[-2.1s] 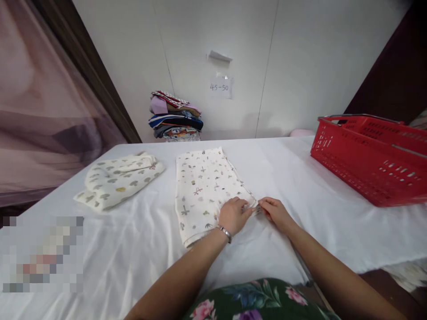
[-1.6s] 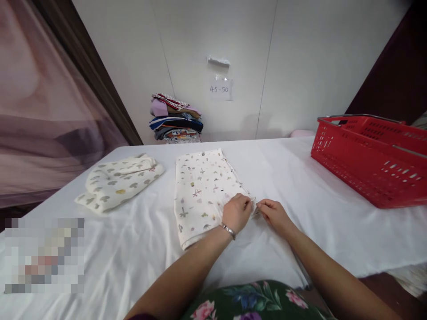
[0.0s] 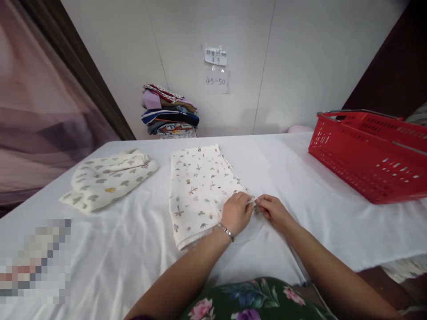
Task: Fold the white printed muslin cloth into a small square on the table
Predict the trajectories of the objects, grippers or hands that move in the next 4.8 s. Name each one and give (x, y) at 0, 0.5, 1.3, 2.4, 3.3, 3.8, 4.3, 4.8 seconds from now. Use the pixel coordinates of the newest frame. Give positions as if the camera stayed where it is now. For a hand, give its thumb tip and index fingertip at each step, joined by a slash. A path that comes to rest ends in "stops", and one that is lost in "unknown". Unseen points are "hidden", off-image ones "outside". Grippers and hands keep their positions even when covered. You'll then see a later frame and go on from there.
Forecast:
left hand: (248, 204)/(252, 203) (250, 206)/(251, 202) (246, 201)/(247, 201) (246, 203)/(247, 199) (248, 206)/(251, 204) (252, 205)/(251, 206) (251, 200)/(252, 204) (239, 187)/(239, 190)

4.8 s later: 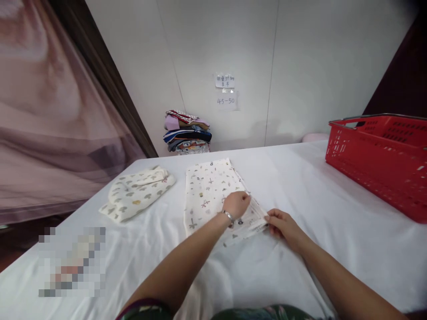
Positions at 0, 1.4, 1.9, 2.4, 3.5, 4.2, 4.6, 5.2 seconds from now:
left hand: (250, 200)/(250, 203) (247, 189)/(242, 190) (245, 187)/(242, 183) (243, 183)/(241, 184) (269, 235)/(264, 222) (252, 213)/(253, 208) (257, 217)/(259, 211) (264, 223)/(263, 218)
right hand: (265, 217)/(267, 221) (265, 220)/(269, 223) (265, 220)/(269, 224) (264, 221)/(270, 224) (268, 215)/(269, 218) (266, 223)/(272, 228) (267, 217)/(271, 218) (269, 212)/(266, 210)

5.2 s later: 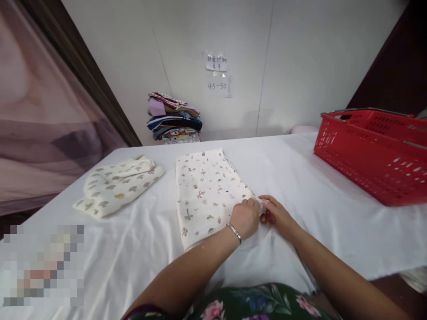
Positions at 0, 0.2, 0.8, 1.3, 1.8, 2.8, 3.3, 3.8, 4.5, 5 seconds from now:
white printed muslin cloth: (208, 190) (211, 191) (213, 192) (211, 197) (211, 203) (208, 200) stops
left hand: (257, 212)/(257, 207) (253, 216)/(255, 212) (184, 253)/(191, 236) (175, 248)/(178, 242) (178, 262)/(180, 249) (250, 234)/(249, 212) stops
right hand: (263, 201)/(260, 200) (261, 204)/(259, 201) (263, 204)/(260, 201) (262, 214)/(259, 205) (261, 226)/(252, 215) (231, 172)/(232, 175) (229, 171)/(231, 172) (229, 170)/(231, 170) (226, 167)/(230, 167) (227, 166)/(229, 160)

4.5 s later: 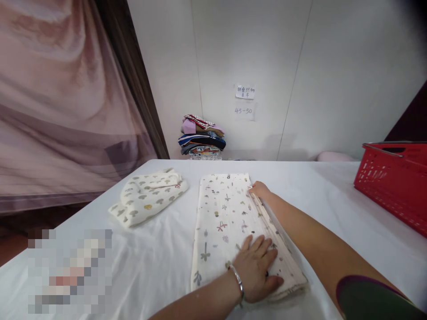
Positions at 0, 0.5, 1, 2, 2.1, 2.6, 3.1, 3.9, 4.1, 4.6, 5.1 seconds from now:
right hand: (250, 190)/(253, 190) (251, 188)/(253, 182) (251, 185)/(253, 179) (248, 179)/(250, 173) (245, 183)/(246, 175) (240, 204)/(241, 193) (254, 237)/(251, 220) (268, 214)/(263, 209) (266, 199)/(263, 201) (258, 195)/(258, 196) (256, 190)/(258, 195)

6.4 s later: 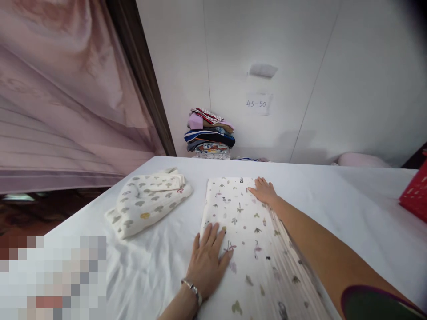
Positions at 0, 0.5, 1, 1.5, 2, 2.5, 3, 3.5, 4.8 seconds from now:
left hand: (229, 251)/(225, 230) (230, 249)/(224, 229) (228, 248)/(224, 229) (222, 248)/(216, 231) stops
right hand: (249, 187)/(255, 179) (262, 231)/(261, 214) (311, 307)/(295, 269) (286, 238)/(291, 245) (284, 240)/(288, 241) (288, 240)/(292, 243) (286, 236)/(292, 243) (286, 232)/(291, 240) (268, 243)/(271, 220)

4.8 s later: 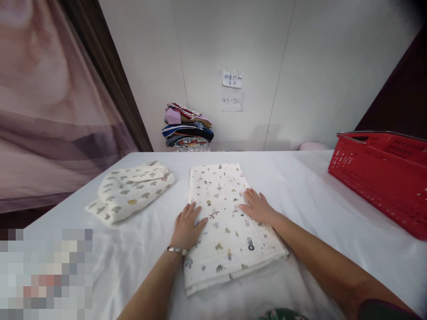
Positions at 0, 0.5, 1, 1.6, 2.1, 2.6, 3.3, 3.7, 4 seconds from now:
right hand: (241, 208)/(244, 194) (264, 208)/(260, 205) (260, 215)/(265, 218) (262, 212)/(267, 218) (251, 194)/(251, 194) (242, 177)/(244, 181) (241, 173)/(243, 177) (235, 169)/(237, 164) (230, 170)/(235, 165)

